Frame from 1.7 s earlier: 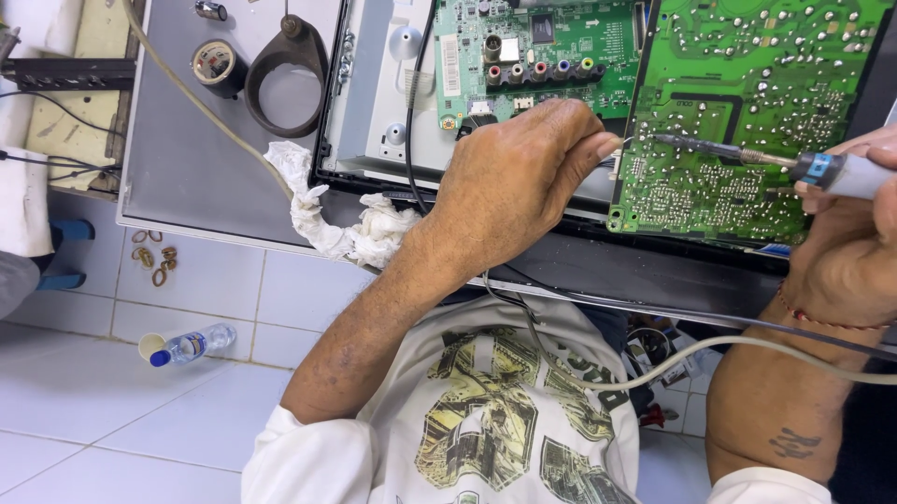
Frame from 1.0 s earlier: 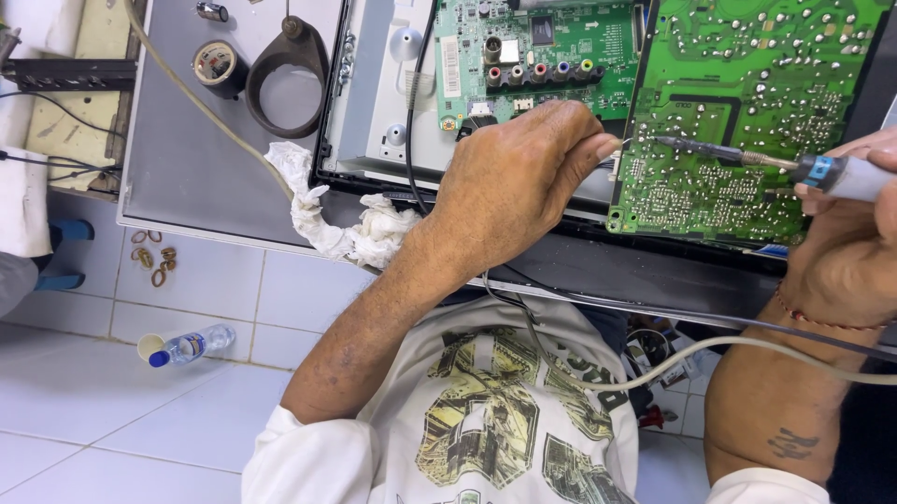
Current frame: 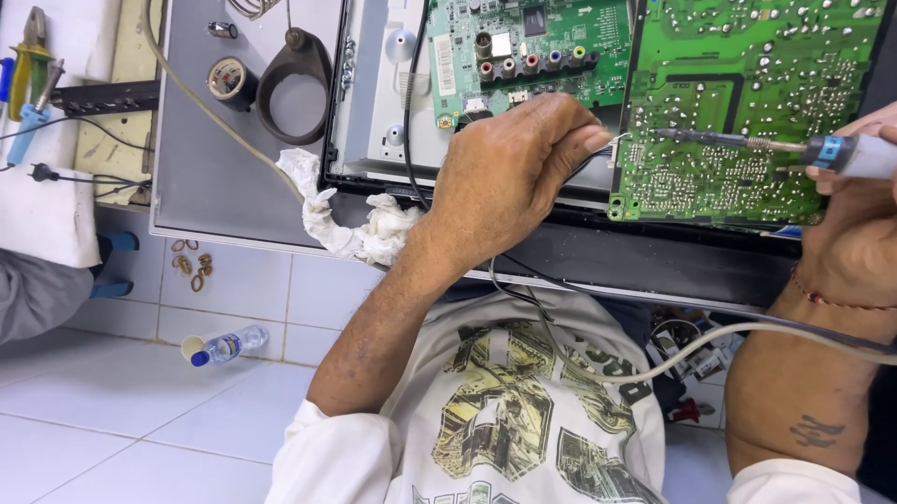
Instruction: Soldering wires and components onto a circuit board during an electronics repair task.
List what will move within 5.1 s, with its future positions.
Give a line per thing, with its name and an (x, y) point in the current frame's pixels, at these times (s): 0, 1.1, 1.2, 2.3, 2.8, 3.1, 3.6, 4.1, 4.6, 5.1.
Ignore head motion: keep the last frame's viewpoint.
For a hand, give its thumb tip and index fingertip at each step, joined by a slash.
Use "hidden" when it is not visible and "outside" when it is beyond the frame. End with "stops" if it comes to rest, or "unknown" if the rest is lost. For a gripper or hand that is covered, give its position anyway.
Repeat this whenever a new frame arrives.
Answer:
soldering iron with grey and blue handle: (823, 151) (863, 149) (865, 146) (847, 159) (838, 161) (838, 162) (841, 159) (852, 159) (842, 160) (842, 172)
left hand: (598, 143)/(585, 143) (605, 135)/(586, 144) (605, 136)/(585, 144) (591, 139)/(572, 148) (590, 140)/(572, 149) stops
right hand: (895, 158)/(879, 138) outside outside outside/(896, 152) outside/(885, 155) outside/(885, 154) outside/(889, 151) outside outside/(890, 151) outside/(891, 167)

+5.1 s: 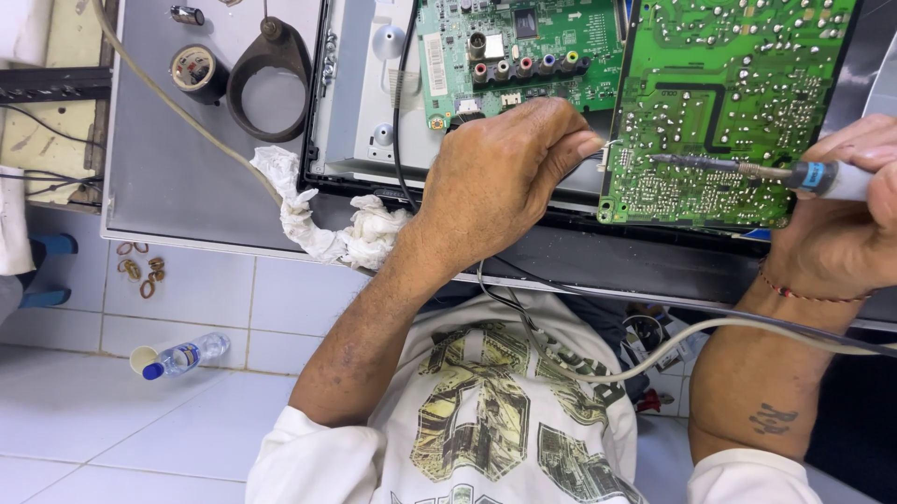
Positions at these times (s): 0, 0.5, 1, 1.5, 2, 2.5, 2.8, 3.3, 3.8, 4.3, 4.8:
soldering iron with grey and blue handle: (807, 176) (810, 170) (809, 169) (807, 166) (819, 164) (809, 168) (800, 168) (799, 166) (810, 180) (783, 204) (781, 203)
right hand: (878, 178)/(850, 172) (883, 168)/(852, 164) (878, 169)/(846, 164) (880, 168)/(849, 162) (892, 164)/(863, 152) (879, 170)/(853, 161) (874, 166)/(845, 163) (870, 167)/(845, 163) (877, 189)/(856, 175) (846, 219)/(836, 212) (847, 211)/(831, 214)

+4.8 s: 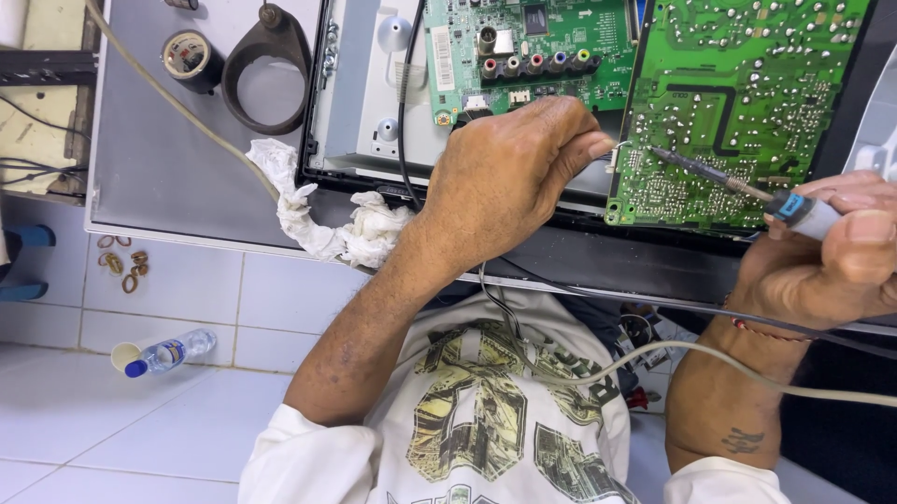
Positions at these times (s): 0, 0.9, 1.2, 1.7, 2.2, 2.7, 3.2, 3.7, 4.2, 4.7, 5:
soldering iron with grey and blue handle: (786, 206) (786, 205) (787, 209) (792, 213) (811, 214) (859, 194) (868, 192) (839, 195) stops
right hand: (854, 216)/(836, 218) (856, 213)/(832, 220) (860, 215)/(833, 222) (859, 227)/(837, 230) (882, 235)/(860, 218) outside outside outside/(885, 211) outside/(882, 210) outside/(889, 202) outside/(892, 195)

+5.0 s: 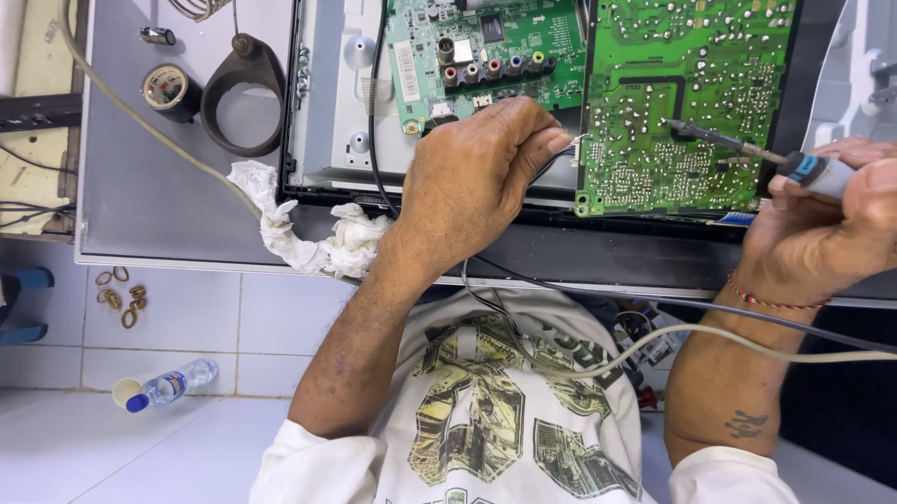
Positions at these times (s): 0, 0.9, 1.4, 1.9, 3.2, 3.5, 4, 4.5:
soldering iron with grey and blue handle: (799, 167) (810, 143) (806, 142) (811, 142) (837, 95) (834, 95) (835, 97) (828, 106)
right hand: (861, 178)/(845, 168) (868, 152)/(863, 142) (864, 155)/(859, 149) (868, 154)/(860, 146) outside/(889, 89) outside/(886, 88) outside/(887, 91) (895, 109)/(876, 113)

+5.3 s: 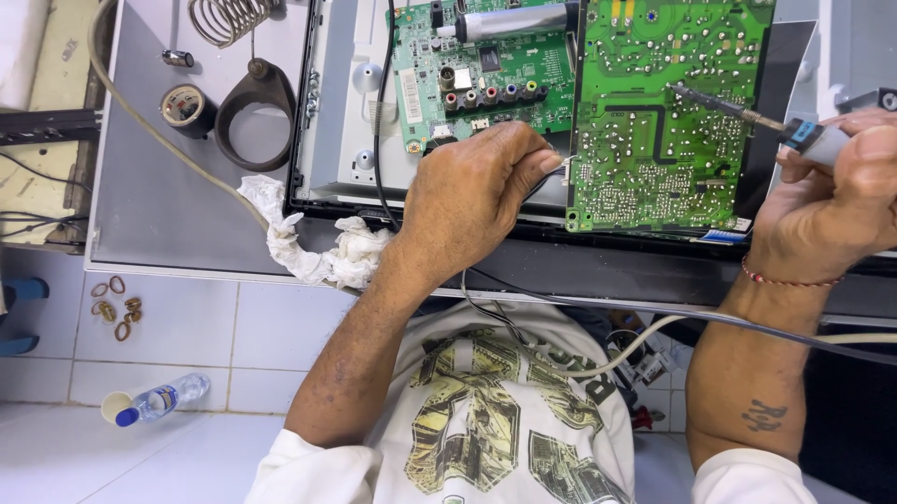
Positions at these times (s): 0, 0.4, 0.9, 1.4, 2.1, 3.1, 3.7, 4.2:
soldering iron with grey and blue handle: (799, 133) (799, 129) (799, 131) (870, 141) (856, 106) (812, 114) (818, 113) (858, 110)
thin piece of solder wire: (569, 158) (569, 158) (568, 159) (576, 156) (589, 151) stops
left hand: (551, 160)/(533, 167) (553, 160)/(534, 168) (552, 160)/(533, 167) (558, 158)/(534, 173) (574, 150)/(547, 169) stops
right hand: (860, 136)/(845, 137) (862, 131)/(845, 135) (864, 133)/(845, 135) outside/(889, 133) (895, 125)/(869, 114) (863, 113)/(852, 103) (868, 112)/(857, 99) (886, 120)/(856, 126)

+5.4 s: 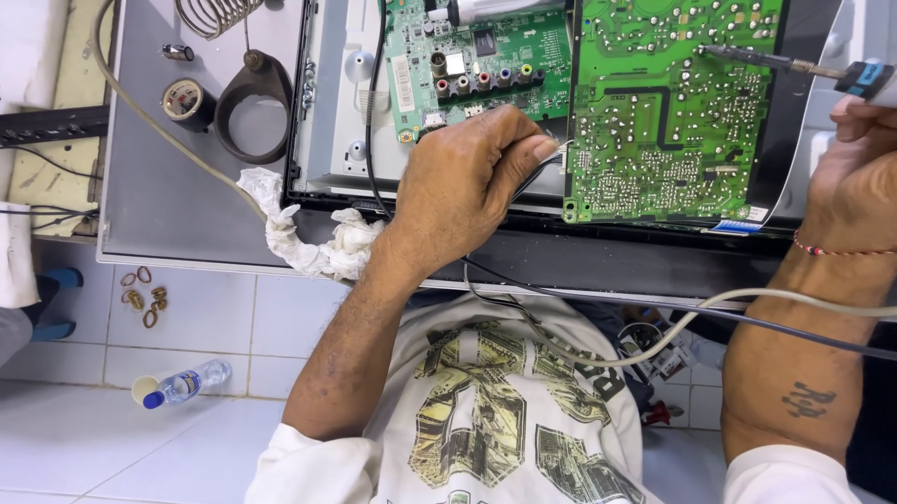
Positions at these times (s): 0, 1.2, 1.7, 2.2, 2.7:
soldering iron with grey and blue handle: (861, 78) outside outside outside (868, 30)
thin piece of solder wire: (565, 144) (566, 150) (601, 137) outside hidden
left hand: (546, 148)/(528, 159) (545, 150)/(521, 171) (575, 147)/(557, 151) outside/(652, 19) unknown
right hand: (896, 112)/(856, 111) outside outside outside outside/(877, 64)

